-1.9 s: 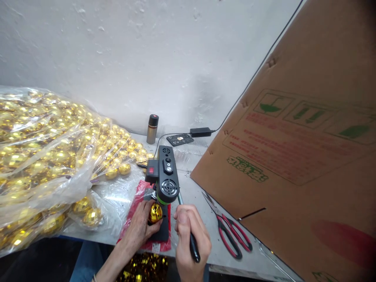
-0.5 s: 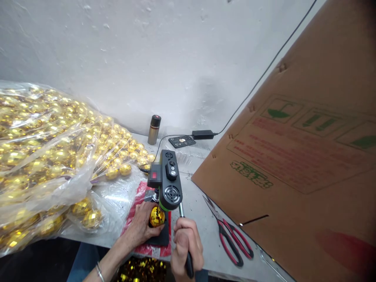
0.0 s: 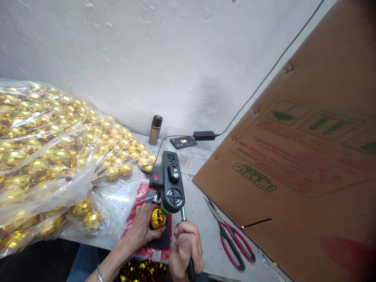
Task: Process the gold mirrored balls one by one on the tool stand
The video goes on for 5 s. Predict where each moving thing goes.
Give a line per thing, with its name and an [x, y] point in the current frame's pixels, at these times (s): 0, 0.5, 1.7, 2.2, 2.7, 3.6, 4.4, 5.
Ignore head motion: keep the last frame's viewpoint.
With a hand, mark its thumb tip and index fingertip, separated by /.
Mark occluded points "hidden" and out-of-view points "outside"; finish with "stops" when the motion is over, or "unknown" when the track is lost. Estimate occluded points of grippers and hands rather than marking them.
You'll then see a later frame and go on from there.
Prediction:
gold mirrored ball: [158, 219] [159, 219] [159, 240] hidden hidden hidden hidden hidden
gold mirrored ball: [113, 173] [113, 173] [113, 173] [120, 179] [127, 184] [155, 216] [158, 218] [159, 219]
drill press lever with black grip: [190, 265] [190, 264] hidden hidden hidden [201, 260] [191, 263] [190, 263]
left hand: [158, 227]/[160, 210] [159, 227]/[159, 213] [158, 249]/[158, 219] unknown

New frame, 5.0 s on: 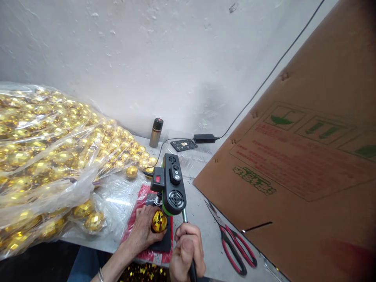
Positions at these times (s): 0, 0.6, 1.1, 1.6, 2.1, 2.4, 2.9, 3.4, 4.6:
gold mirrored ball: [159, 222] [160, 222] [160, 221] [161, 221] [162, 219] [162, 220] [153, 226] [153, 226] hidden
gold mirrored ball: [132, 172] [132, 172] [132, 172] [132, 172] [132, 172] [132, 172] [132, 172] [134, 171] [152, 216]
drill press lever with black grip: [192, 266] [191, 266] [191, 265] [191, 267] [179, 256] [198, 259] [198, 254] [197, 250] [199, 255]
left hand: [160, 230]/[160, 216] [160, 230]/[160, 216] [160, 229]/[161, 215] [161, 228]/[162, 211] [161, 229]/[163, 210] [161, 227]/[163, 209] [133, 191]/[133, 183] [133, 176]/[136, 168] [158, 212]/[153, 204]
right hand: [186, 237]/[174, 250] [187, 238]/[174, 250] [188, 237]/[175, 250] [187, 236]/[175, 247] [180, 239]/[169, 244] [190, 227]/[179, 238] unknown

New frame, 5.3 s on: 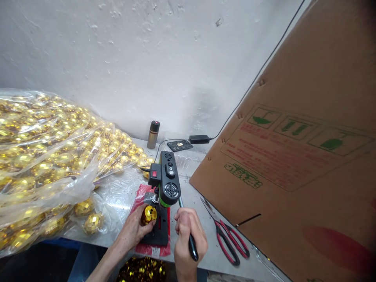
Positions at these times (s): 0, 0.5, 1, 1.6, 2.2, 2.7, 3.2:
gold mirrored ball: [149, 215] [152, 217] [158, 216] stops
drill press lever with black grip: [192, 244] [195, 239] [195, 243] [185, 252] stops
left hand: [153, 220]/[150, 206] [154, 224]/[153, 208] [157, 224]/[157, 210] stops
right hand: [184, 213]/[174, 230] [187, 207]/[178, 228] [187, 211]/[176, 231] [181, 226]/[169, 237] stops

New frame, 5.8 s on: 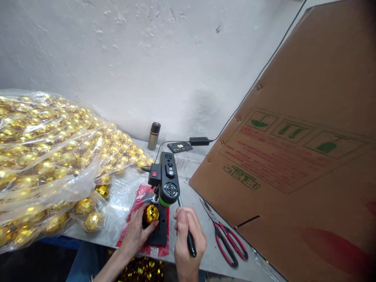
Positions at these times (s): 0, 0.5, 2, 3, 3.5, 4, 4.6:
gold mirrored ball: [152, 215] [156, 217] [158, 220] [160, 219] [154, 227] hidden hidden
gold mirrored ball: hidden [114, 181] [114, 181] [114, 181] [114, 181] [115, 175] [142, 206]
drill press lever with black grip: [190, 240] [190, 242] [184, 249] hidden hidden [187, 237] [193, 234]
left hand: [154, 221]/[150, 206] [156, 226]/[156, 208] [156, 230]/[158, 210] [158, 232]/[160, 211] [153, 245]/[153, 215] [118, 184]/[126, 178] [145, 203]/[146, 202]
right hand: [183, 212]/[172, 225] [183, 214]/[173, 226] [180, 227]/[170, 239] unknown

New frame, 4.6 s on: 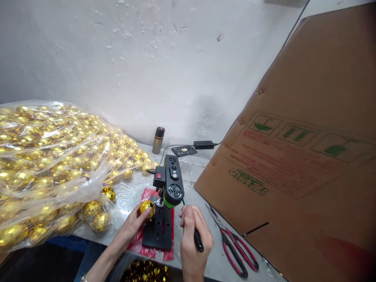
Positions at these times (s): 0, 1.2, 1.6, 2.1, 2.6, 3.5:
gold mirrored ball: [147, 209] [159, 221] [161, 222] stops
drill press lever with black grip: [197, 237] [195, 244] [195, 248] [190, 251] stops
left hand: [150, 206]/[151, 206] [158, 232]/[160, 215] [161, 233]/[161, 213] [162, 236]/[162, 215] stops
right hand: [189, 208]/[179, 226] [188, 213]/[178, 229] [187, 218]/[178, 233] [185, 229]/[175, 242] stops

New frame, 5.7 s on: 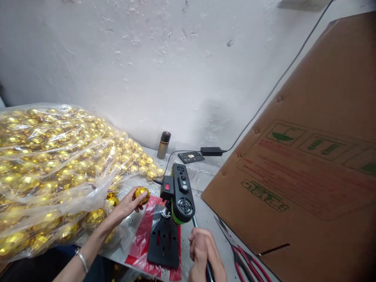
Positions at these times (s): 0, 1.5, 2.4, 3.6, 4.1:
gold mirrored ball: [142, 196] [167, 235] [167, 234] [167, 235] [166, 265]
drill press lever with black grip: hidden [202, 281] [201, 279] [187, 270] hidden
left hand: [148, 193]/[146, 192] [169, 246]/[167, 228] [170, 247]/[168, 232] [170, 248]/[170, 231] outside/[166, 239]

